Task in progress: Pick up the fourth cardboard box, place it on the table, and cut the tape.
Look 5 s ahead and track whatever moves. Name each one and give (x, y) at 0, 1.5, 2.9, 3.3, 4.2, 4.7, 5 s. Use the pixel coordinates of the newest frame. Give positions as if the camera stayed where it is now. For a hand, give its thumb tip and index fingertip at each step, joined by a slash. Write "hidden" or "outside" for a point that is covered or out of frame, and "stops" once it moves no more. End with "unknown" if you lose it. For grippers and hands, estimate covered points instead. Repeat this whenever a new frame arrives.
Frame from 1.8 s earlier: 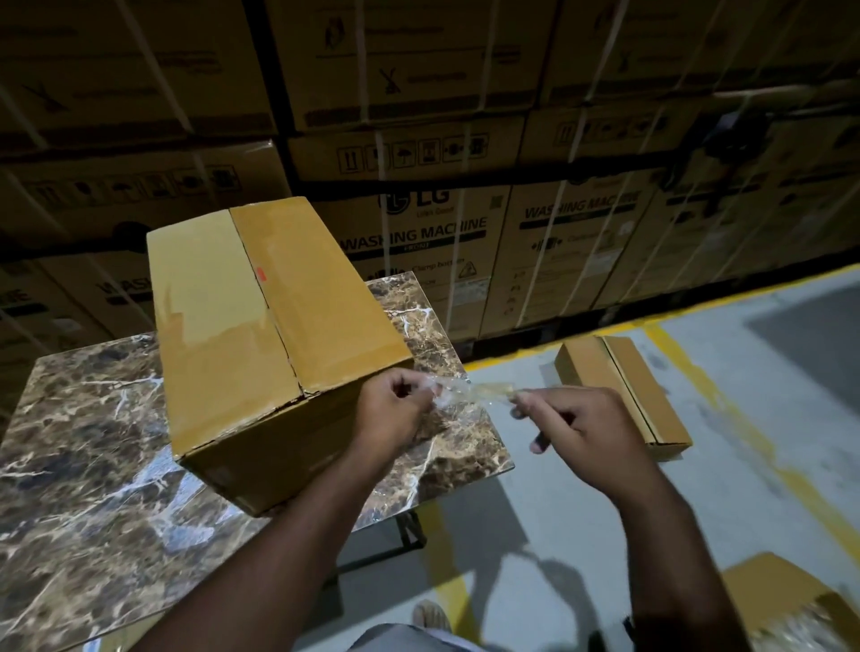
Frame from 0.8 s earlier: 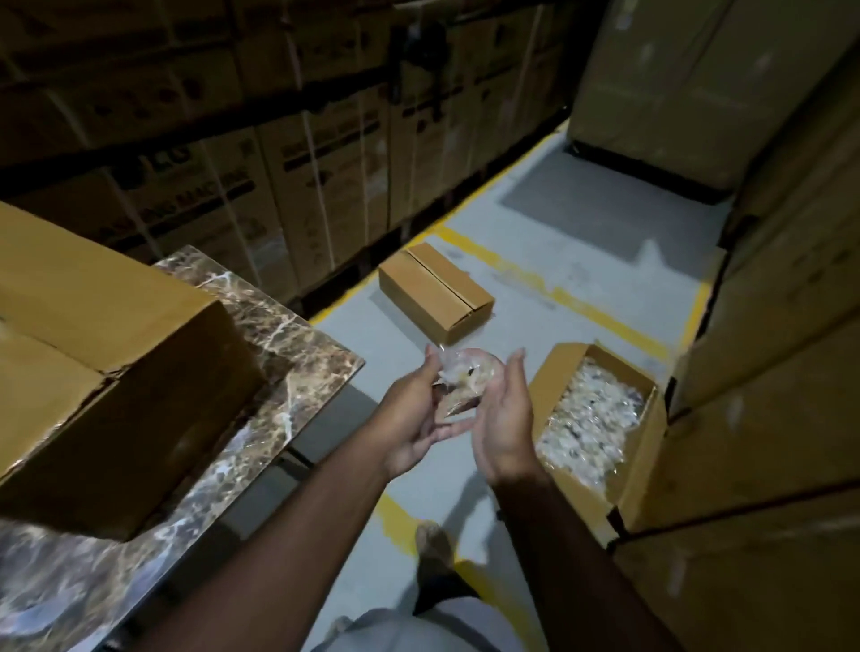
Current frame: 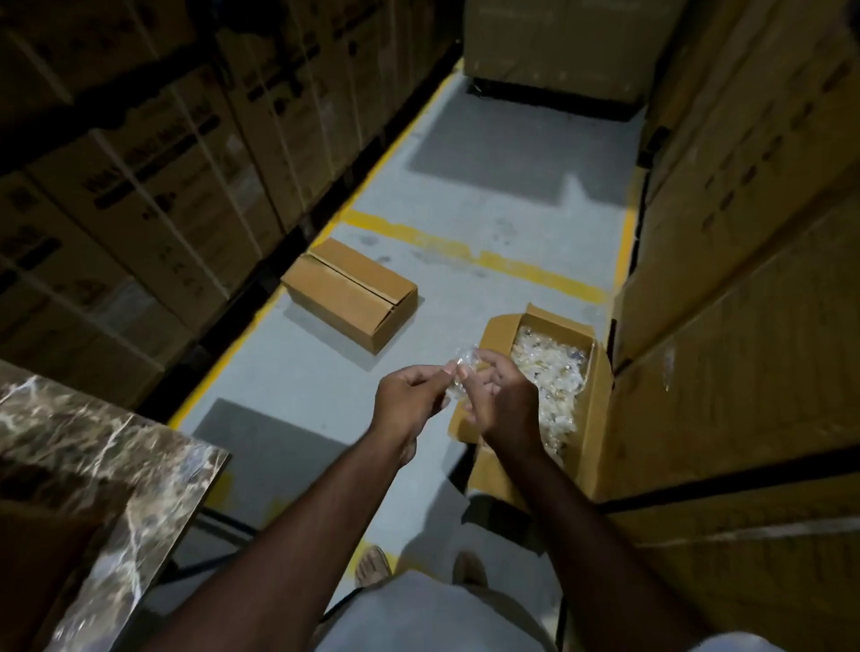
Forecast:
large boAt cardboard box: (38, 571) (38, 571) (38, 571) outside outside outside outside
left hand: (451, 365)/(448, 372) (544, 347)/(547, 348) outside outside outside outside outside
right hand: (466, 367)/(475, 352) (566, 362)/(571, 368) outside outside outside outside outside

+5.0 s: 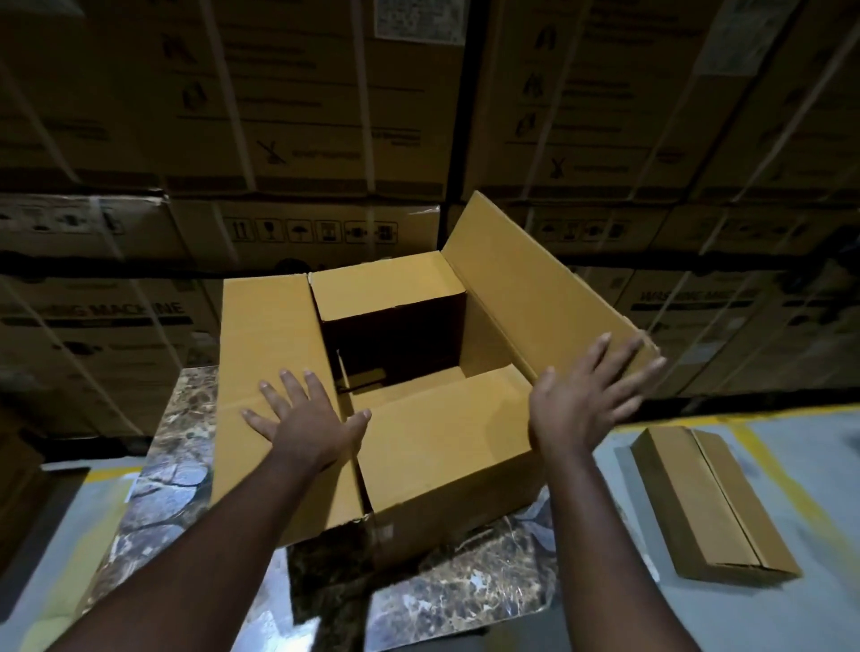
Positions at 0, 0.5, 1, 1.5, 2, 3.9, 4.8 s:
large boAt cardboard box: (417, 390) (426, 397) (423, 400) (420, 397) (428, 425) (459, 434) (447, 413)
left hand: (369, 408)/(305, 372) (357, 414)/(325, 422) (356, 419)/(348, 432) (350, 395)/(324, 421) (367, 437)/(324, 399) unknown
right hand: (555, 368)/(608, 340) (529, 388)/(557, 407) (497, 391)/(523, 367) (458, 344)/(474, 357) (579, 542)/(567, 509) (620, 434)/(619, 411) (612, 399)/(595, 411)

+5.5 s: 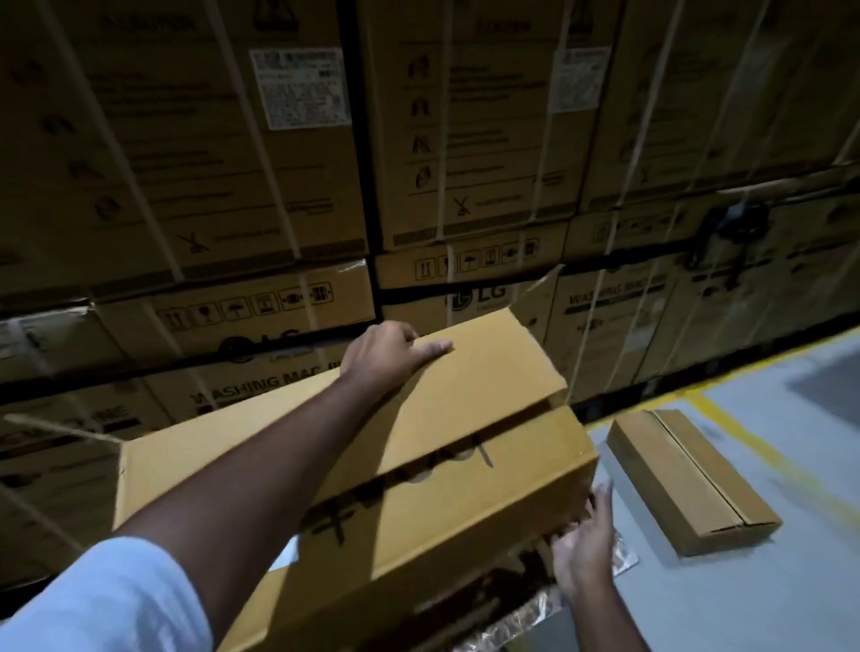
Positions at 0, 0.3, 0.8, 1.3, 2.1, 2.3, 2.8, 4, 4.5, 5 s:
large boAt cardboard box: (376, 477) (378, 488) (344, 458) (347, 470) (381, 453) (390, 447) (408, 425) (419, 456) (423, 454) (408, 465)
left hand: (454, 341)/(419, 347) (445, 367)/(423, 353) (409, 514)/(451, 435) (401, 426)/(429, 423) (449, 378)/(465, 363) (460, 371)/(480, 355) (427, 472)/(413, 446) (379, 540)/(370, 543) (354, 536)/(329, 527) (286, 543)/(253, 550)

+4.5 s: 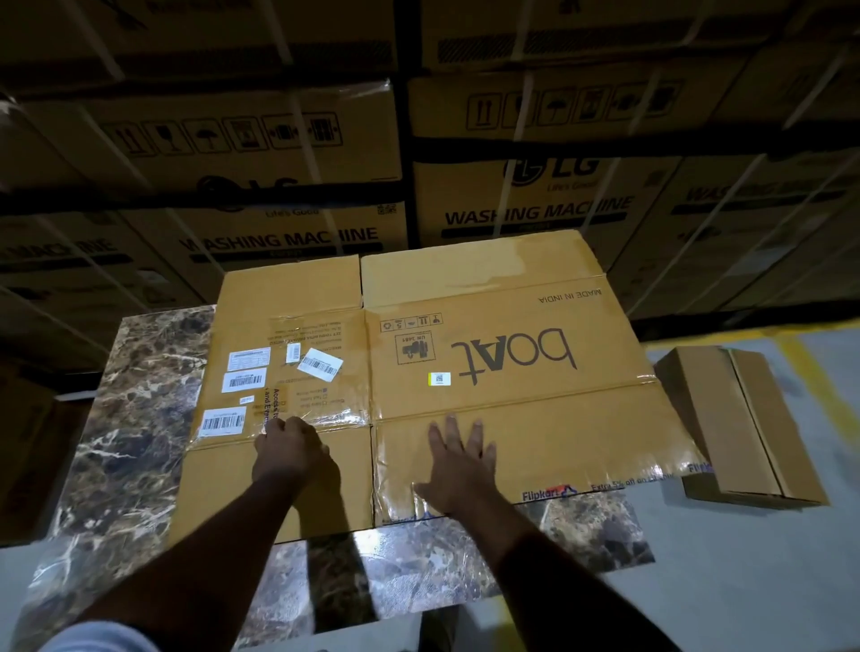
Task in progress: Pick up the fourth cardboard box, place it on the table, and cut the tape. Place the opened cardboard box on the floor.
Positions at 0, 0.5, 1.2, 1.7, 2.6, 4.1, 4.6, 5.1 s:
large boAt cardboard box: (423, 376) (420, 384) (321, 421) (233, 513) outside (92, 547) (100, 551) (100, 551)
left hand: (326, 450)/(302, 433) (256, 437)/(224, 434) (57, 471)/(68, 461) outside outside outside outside outside
right hand: (412, 485)/(436, 419) (309, 500)/(336, 445) (243, 560)/(340, 572) outside outside unknown

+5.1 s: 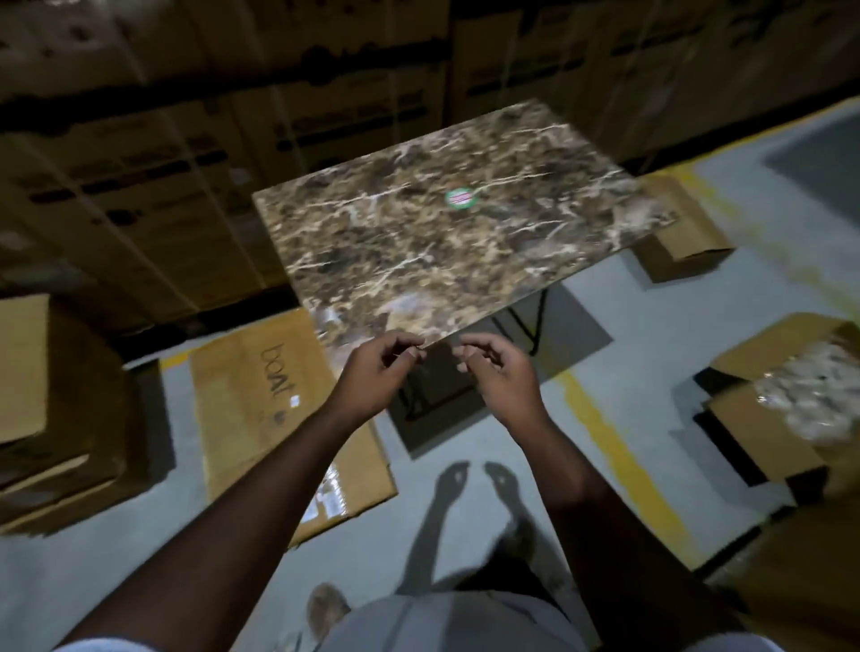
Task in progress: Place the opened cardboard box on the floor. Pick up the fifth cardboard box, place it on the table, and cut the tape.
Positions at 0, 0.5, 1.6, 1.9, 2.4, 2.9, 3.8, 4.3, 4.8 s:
small brown cardboard box with taped seam: (683, 229) (683, 229) (683, 229) (683, 229) (673, 218) (676, 178) (619, 149) (555, 116) (481, 175)
left hand: (411, 352)/(425, 344) (687, 268)/(719, 266) (766, 145)/(769, 142) (741, 183)/(740, 180) (699, 222)/(689, 225) (681, 178)/(677, 192) unknown
right hand: (469, 352)/(461, 343) (760, 274)/(750, 266) (791, 157)/(788, 155) (731, 200)/(724, 207) (692, 231)/(695, 241) (732, 161)/(731, 171) unknown

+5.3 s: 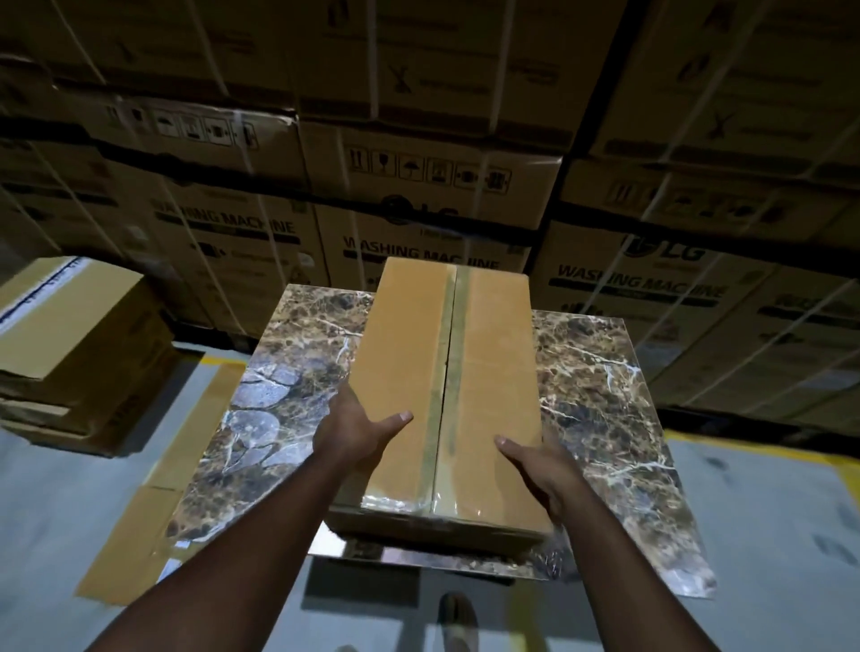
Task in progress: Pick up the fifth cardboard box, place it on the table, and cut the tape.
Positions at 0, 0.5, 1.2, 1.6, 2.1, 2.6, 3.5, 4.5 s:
small brown cardboard box with taped seam: (443, 401) (454, 382) (451, 385) (451, 385) (451, 385) (451, 385) (449, 388) (476, 387)
left hand: (413, 408)/(352, 387) (428, 402)/(382, 369) (472, 496)/(484, 459) (466, 471)/(475, 464) (469, 527)/(469, 486) (476, 500)/(475, 493) (472, 496)/(474, 488) (522, 512)/(537, 480)
right hand: (492, 435)/(510, 427) (476, 456)/(526, 394) (479, 486)/(534, 416) (478, 480)/(543, 426) (486, 488)/(543, 424) (501, 482)/(490, 460) (487, 501)/(491, 485) (523, 518)/(526, 524)

